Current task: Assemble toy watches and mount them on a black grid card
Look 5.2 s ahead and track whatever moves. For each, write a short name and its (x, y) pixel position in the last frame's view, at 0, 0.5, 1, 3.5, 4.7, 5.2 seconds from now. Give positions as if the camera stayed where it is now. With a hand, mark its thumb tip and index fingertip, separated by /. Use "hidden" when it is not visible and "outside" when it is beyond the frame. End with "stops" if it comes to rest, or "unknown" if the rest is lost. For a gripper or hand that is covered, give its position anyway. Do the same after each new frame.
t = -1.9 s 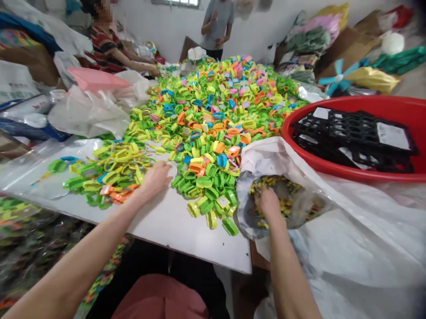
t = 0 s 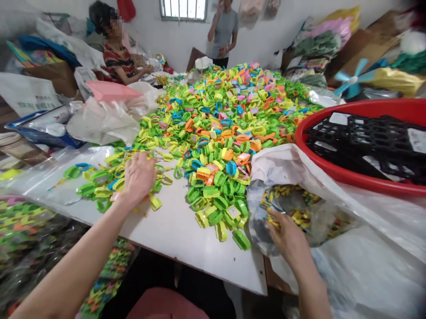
green toy watch band: hidden hidden (181, 223) (181, 223) (188, 234) (188, 252)
yellow patterned watch insert: hidden hidden hidden hidden (201, 233) (199, 252)
left hand: (158, 169)/(157, 164) (181, 181)/(178, 185) (177, 185)/(179, 183) (118, 262)/(113, 268) (194, 236)/(192, 236) (190, 252)/(191, 257)
right hand: (264, 222)/(261, 214) (268, 226)/(263, 222) (269, 225)/(266, 221) (258, 229)/(258, 224) (199, 233)/(196, 230) (201, 256)/(195, 253)

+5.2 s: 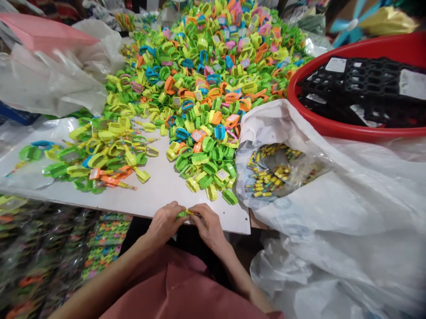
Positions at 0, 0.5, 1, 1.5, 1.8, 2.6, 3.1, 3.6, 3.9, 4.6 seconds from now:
green toy watch band: (182, 214) (182, 217) (189, 223) hidden hidden hidden hidden hidden hidden hidden
yellow patterned watch insert: (192, 213) (193, 215) (202, 220) hidden hidden hidden hidden hidden hidden hidden
yellow toy watch band: hidden hidden hidden hidden (184, 196) (187, 212) (163, 177) hidden hidden hidden
yellow patterned watch insert: hidden hidden hidden hidden (199, 195) (200, 212) hidden hidden hidden hidden
green toy watch band: hidden hidden hidden hidden hidden hidden hidden (185, 171) (174, 193) (173, 209)
yellow patterned watch insert: hidden hidden hidden hidden hidden hidden hidden hidden (252, 161) (186, 206)
left hand: (184, 214)/(185, 218) (189, 218)/(189, 221) (186, 217)/(188, 220) (192, 185)/(196, 187) (189, 198)/(187, 196) (190, 213)/(192, 211) (166, 182)/(165, 177) (181, 169)/(183, 170) (169, 186)/(175, 183) (178, 209)/(179, 206)

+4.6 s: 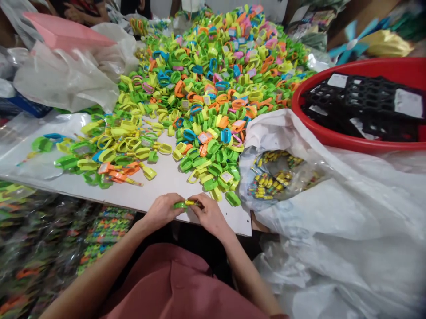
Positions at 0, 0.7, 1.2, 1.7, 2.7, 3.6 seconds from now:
green toy watch band: (180, 206) (191, 216) hidden hidden hidden hidden
yellow patterned watch insert: (193, 204) (200, 214) hidden hidden hidden hidden
yellow toy watch band: hidden hidden hidden hidden (193, 191) (195, 204)
yellow patterned watch insert: hidden hidden hidden hidden (207, 190) (204, 205)
left hand: (184, 206)/(186, 204) (192, 215)/(193, 215) (172, 151)/(175, 151) (180, 154)/(183, 152) (200, 193)/(198, 190) (196, 204)/(200, 203)
right hand: (193, 205)/(189, 202) (197, 215)/(192, 216) (266, 191)/(260, 186) (260, 187)/(259, 186) (213, 192)/(207, 188) (205, 204)/(199, 205)

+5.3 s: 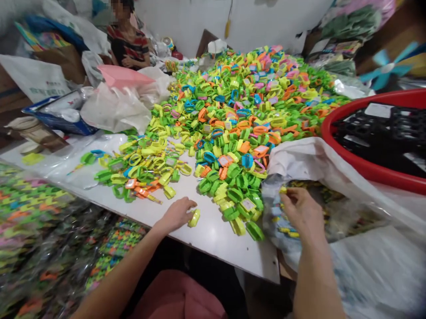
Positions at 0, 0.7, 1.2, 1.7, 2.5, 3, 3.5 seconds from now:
yellow toy watch band: (194, 217) (202, 220) (205, 224) (210, 232) (215, 223) hidden hidden
yellow patterned watch insert: hidden (216, 217) (217, 225) (220, 232) (218, 206) hidden hidden
left hand: (188, 210)/(194, 205) (205, 221)/(206, 219) (208, 226)/(208, 224) (210, 231)/(209, 230) (214, 225)/(208, 235) unknown

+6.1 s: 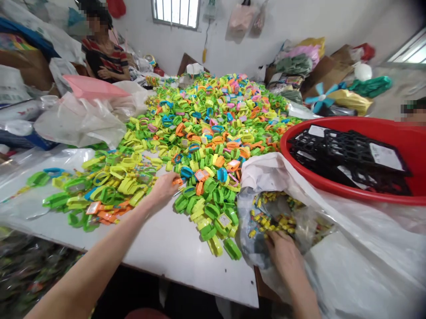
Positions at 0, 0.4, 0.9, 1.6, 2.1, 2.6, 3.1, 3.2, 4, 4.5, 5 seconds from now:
orange toy watch band: hidden (180, 228) (185, 241) (155, 190) (137, 158) stops
yellow patterned watch insert: hidden (195, 234) (199, 239) (198, 257) hidden hidden hidden hidden hidden hidden hidden
green toy watch band: hidden hidden hidden hidden hidden (178, 225) (179, 243) (175, 245) (182, 257) (151, 195) hidden
right hand: (271, 238)/(265, 235) (197, 236)/(192, 223) (198, 241)/(195, 236) (204, 258)/(200, 255) (255, 234)/(251, 233) (257, 231)/(257, 219) (192, 249)/(194, 241) (191, 247)/(196, 243) (196, 258)/(192, 261) (243, 239)/(242, 227) (227, 217)/(221, 212)

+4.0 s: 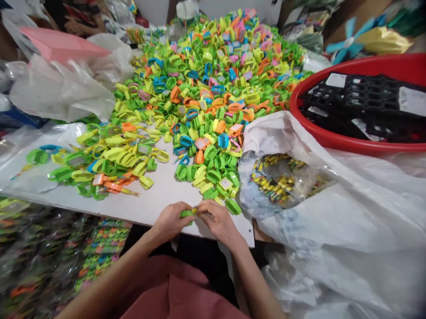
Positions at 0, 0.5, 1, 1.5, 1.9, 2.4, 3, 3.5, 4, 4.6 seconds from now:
green toy watch band: (186, 214) (149, 163) hidden hidden hidden hidden hidden hidden hidden hidden
blue toy watch band: (178, 151) (178, 151) (177, 146) (167, 196) (166, 198) (174, 197) (182, 206) (196, 218) (162, 177) (124, 131)
yellow patterned watch insert: hidden hidden hidden hidden hidden (191, 195) (194, 202) (202, 218) hidden hidden
left hand: (190, 215)/(191, 214) (157, 166)/(156, 163) (179, 148)/(177, 150) (164, 204)/(170, 201) (160, 200)/(166, 197) (179, 199)/(177, 198) (186, 207)/(187, 202) (195, 217)/(193, 216) unknown
right hand: (199, 213)/(196, 216) (242, 196)/(242, 186) (227, 178)/(221, 175) (175, 154)/(173, 158) (177, 152)/(173, 155) (189, 195)/(187, 193) (192, 204)/(189, 204) (201, 214)/(199, 219) (255, 173)/(253, 167) (256, 168)/(258, 165)

